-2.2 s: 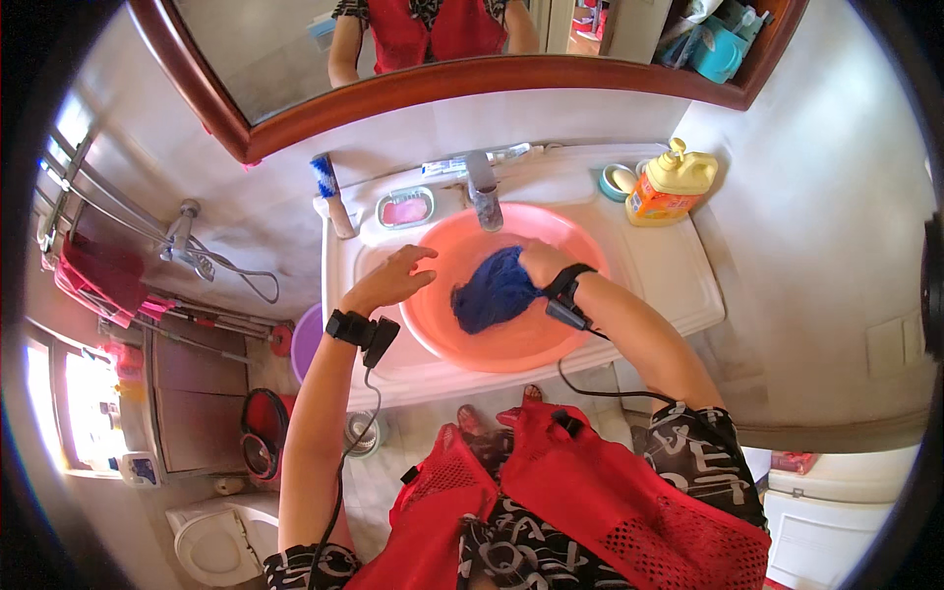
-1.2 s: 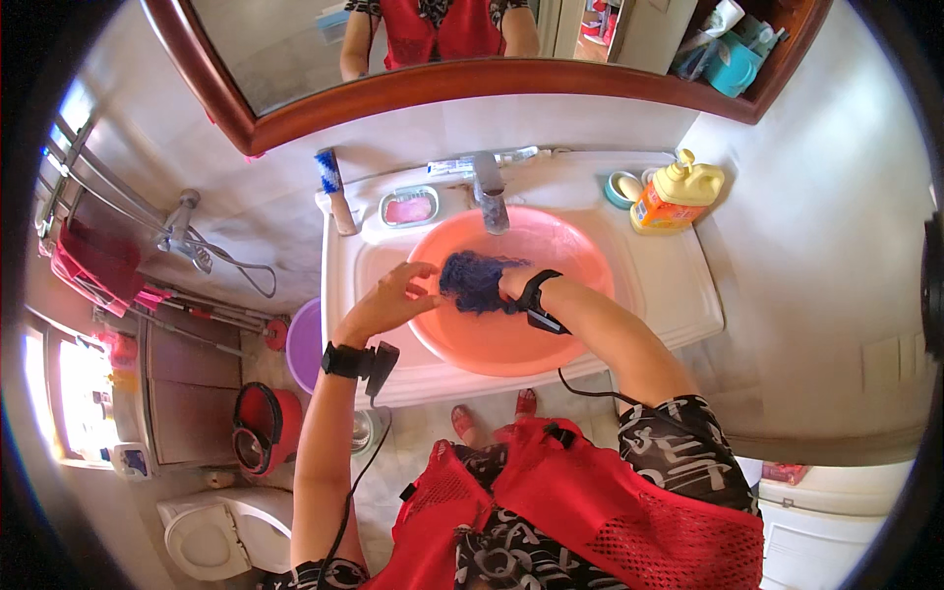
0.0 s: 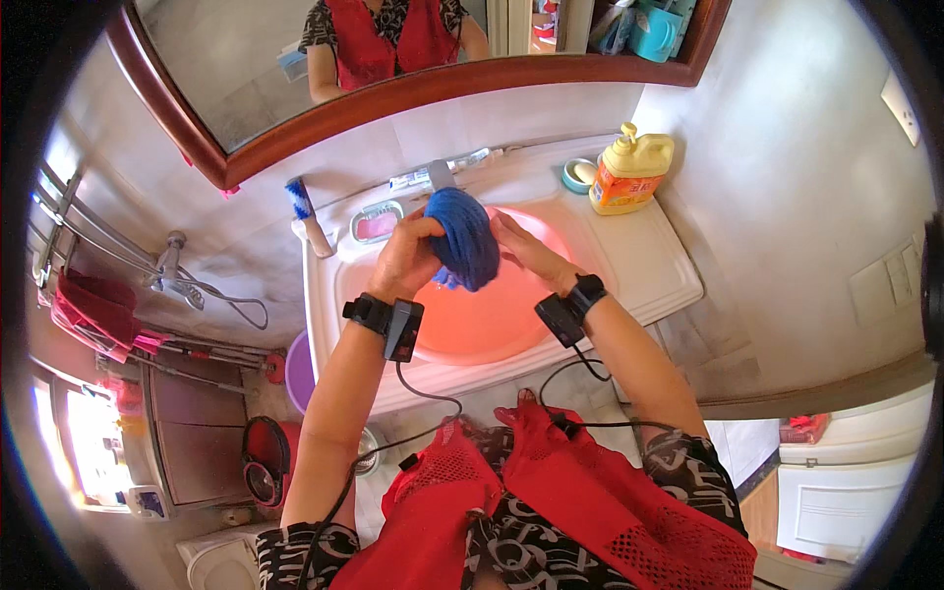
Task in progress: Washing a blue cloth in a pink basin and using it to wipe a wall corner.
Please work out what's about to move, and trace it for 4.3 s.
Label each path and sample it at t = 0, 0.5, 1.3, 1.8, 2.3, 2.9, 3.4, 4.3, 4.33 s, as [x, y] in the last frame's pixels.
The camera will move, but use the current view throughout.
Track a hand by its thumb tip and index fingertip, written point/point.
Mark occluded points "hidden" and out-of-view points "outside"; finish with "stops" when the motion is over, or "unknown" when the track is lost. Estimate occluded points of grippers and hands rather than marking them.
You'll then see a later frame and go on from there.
blue cloth: [463, 239] [468, 260] [455, 269] [473, 263] [470, 251] [484, 261] [482, 263] [508, 266] [506, 266]
left hand: [440, 226]/[460, 201] [437, 211]/[456, 218] [455, 235]/[457, 231] [445, 210]/[461, 210] [426, 197]/[452, 167] [487, 216]/[485, 209] [477, 223]/[471, 215] [522, 219]/[519, 216] [521, 219]/[519, 217]
right hand: [490, 226]/[486, 220] [459, 275]/[455, 260] [467, 311]/[466, 254] [475, 296]/[475, 279] [510, 268]/[467, 277] [482, 298]/[491, 264] [486, 284]/[496, 254] [490, 301]/[499, 279] [489, 296]/[501, 275]

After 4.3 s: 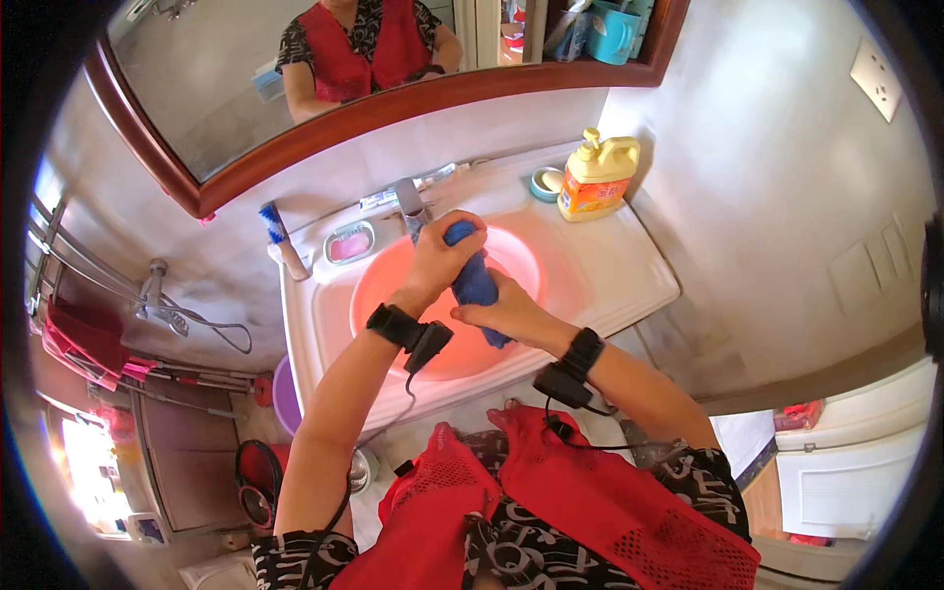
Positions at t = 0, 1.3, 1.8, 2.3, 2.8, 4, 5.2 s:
blue cloth: [474, 280] [550, 290] [572, 224] [584, 239] [618, 314] [754, 484] [828, 323]
left hand: [485, 234]/[483, 231] [574, 231]/[582, 229] [602, 176]/[599, 178] [608, 188]/[606, 183] [651, 276]/[640, 272] [769, 479]/[763, 468] [834, 301]/[831, 304]
right hand: [458, 311]/[470, 289] [538, 331]/[536, 338] [545, 255]/[561, 259] [556, 258]/[568, 263] [602, 325]/[609, 326] [753, 490]/[745, 493] [820, 348]/[819, 341]

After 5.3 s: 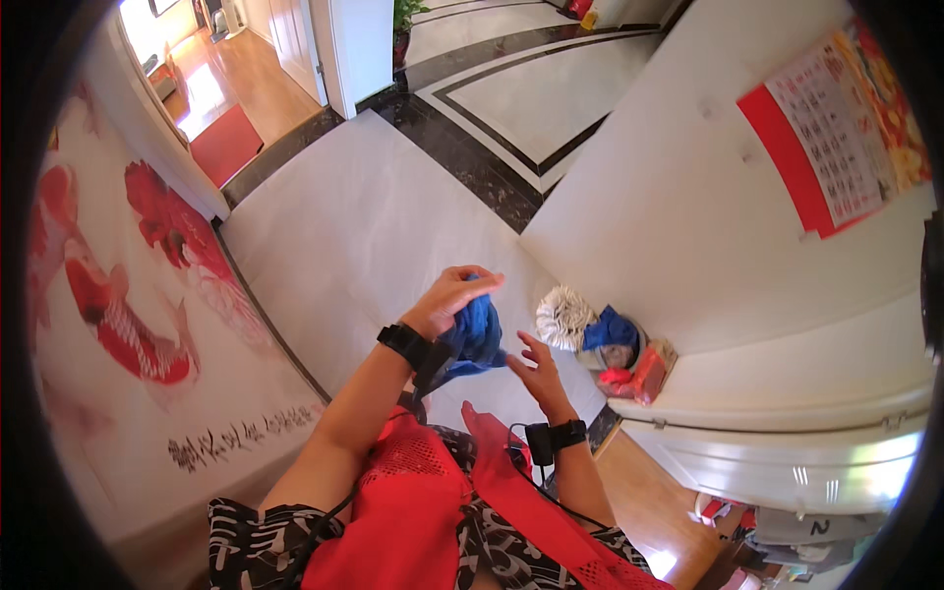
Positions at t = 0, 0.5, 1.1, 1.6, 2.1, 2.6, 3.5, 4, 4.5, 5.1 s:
blue cloth: [472, 333] [486, 181] [474, 61] [525, 30] [557, 21] [562, 7] [594, 9] [622, 15] [649, 36] [687, 37]
left hand: [498, 278]/[497, 284] [506, 132]/[504, 137] [463, 46]/[461, 45] [526, 16]/[528, 14] [539, 25]/[539, 34] [553, 6]/[553, 10] outside [611, 0]/[612, 3] [641, 26]/[641, 27] [668, 22]/[669, 23]
right hand: [508, 361]/[522, 334] [507, 209]/[511, 197] [501, 72]/[501, 69] [548, 26]/[533, 31] [577, 12]/[564, 10] [579, 2]/[570, 3] [610, 20]/[610, 22] [643, 30]/[645, 32] [656, 47]/[657, 47] [700, 47]/[700, 47]

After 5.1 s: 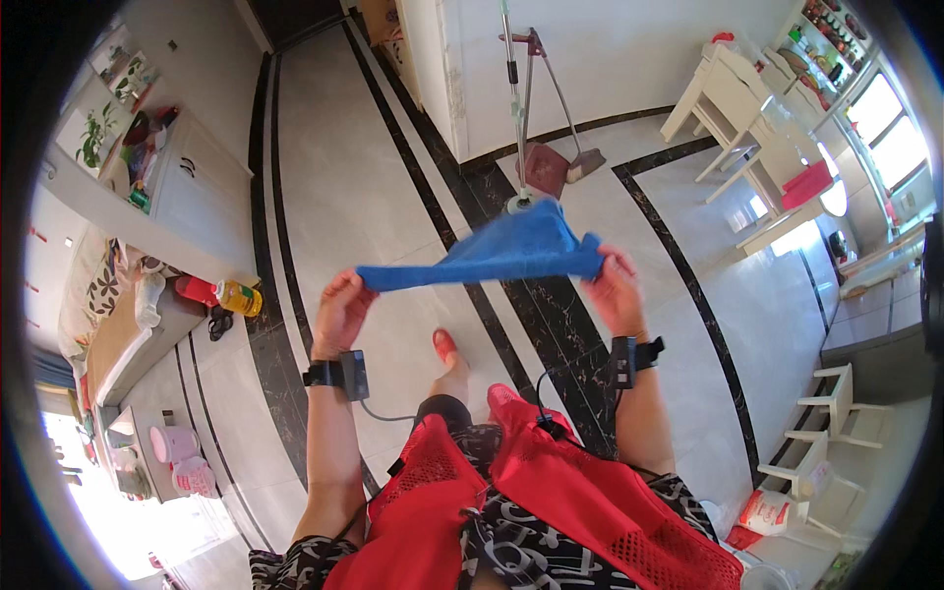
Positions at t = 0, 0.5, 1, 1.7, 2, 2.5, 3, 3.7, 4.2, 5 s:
blue cloth: [501, 254] [487, 208] [458, 69] [440, 4] outside [504, 12] outside outside outside outside
left hand: [357, 277]/[361, 269] [411, 166]/[414, 166] [407, 57]/[410, 52] outside outside outside outside outside outside outside
right hand: [607, 259]/[598, 245] [574, 179]/[571, 176] [540, 86]/[536, 86] [488, 9]/[484, 7] [498, 12]/[494, 10] [531, 20]/[525, 23] [539, 19]/[533, 22] outside outside outside

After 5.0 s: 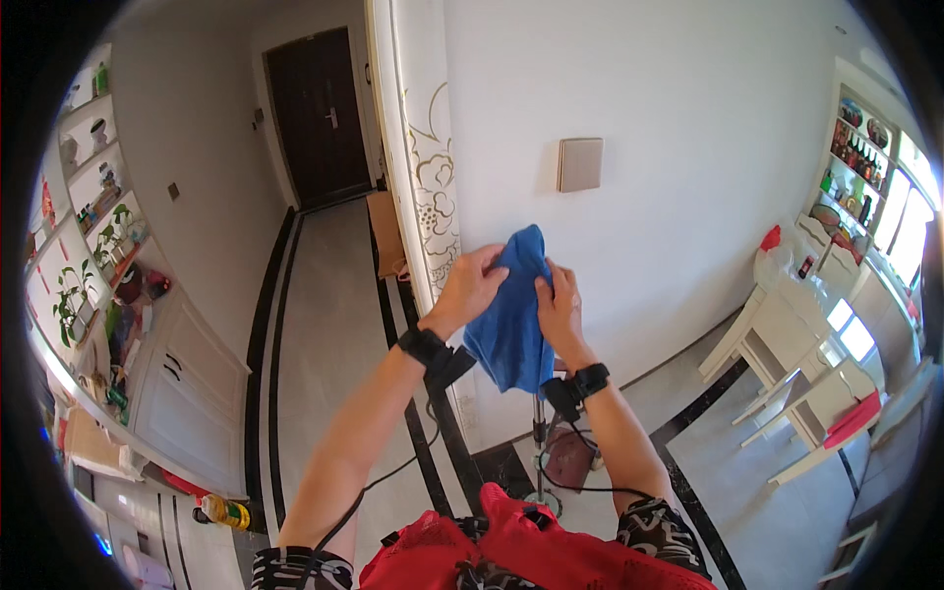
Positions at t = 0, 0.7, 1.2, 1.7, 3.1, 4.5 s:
blue cloth: [515, 313] [496, 165] [416, 60] [443, 172] [468, 381] [474, 447]
left hand: [505, 271]/[504, 248] [461, 88]/[451, 58] outside [426, 60]/[387, 27] [479, 393]/[461, 372] [480, 456]/[470, 440]
right hand: [541, 281]/[548, 259] [531, 93]/[533, 69] outside [420, 26]/[417, 19] [480, 389]/[483, 383] [478, 451]/[482, 450]

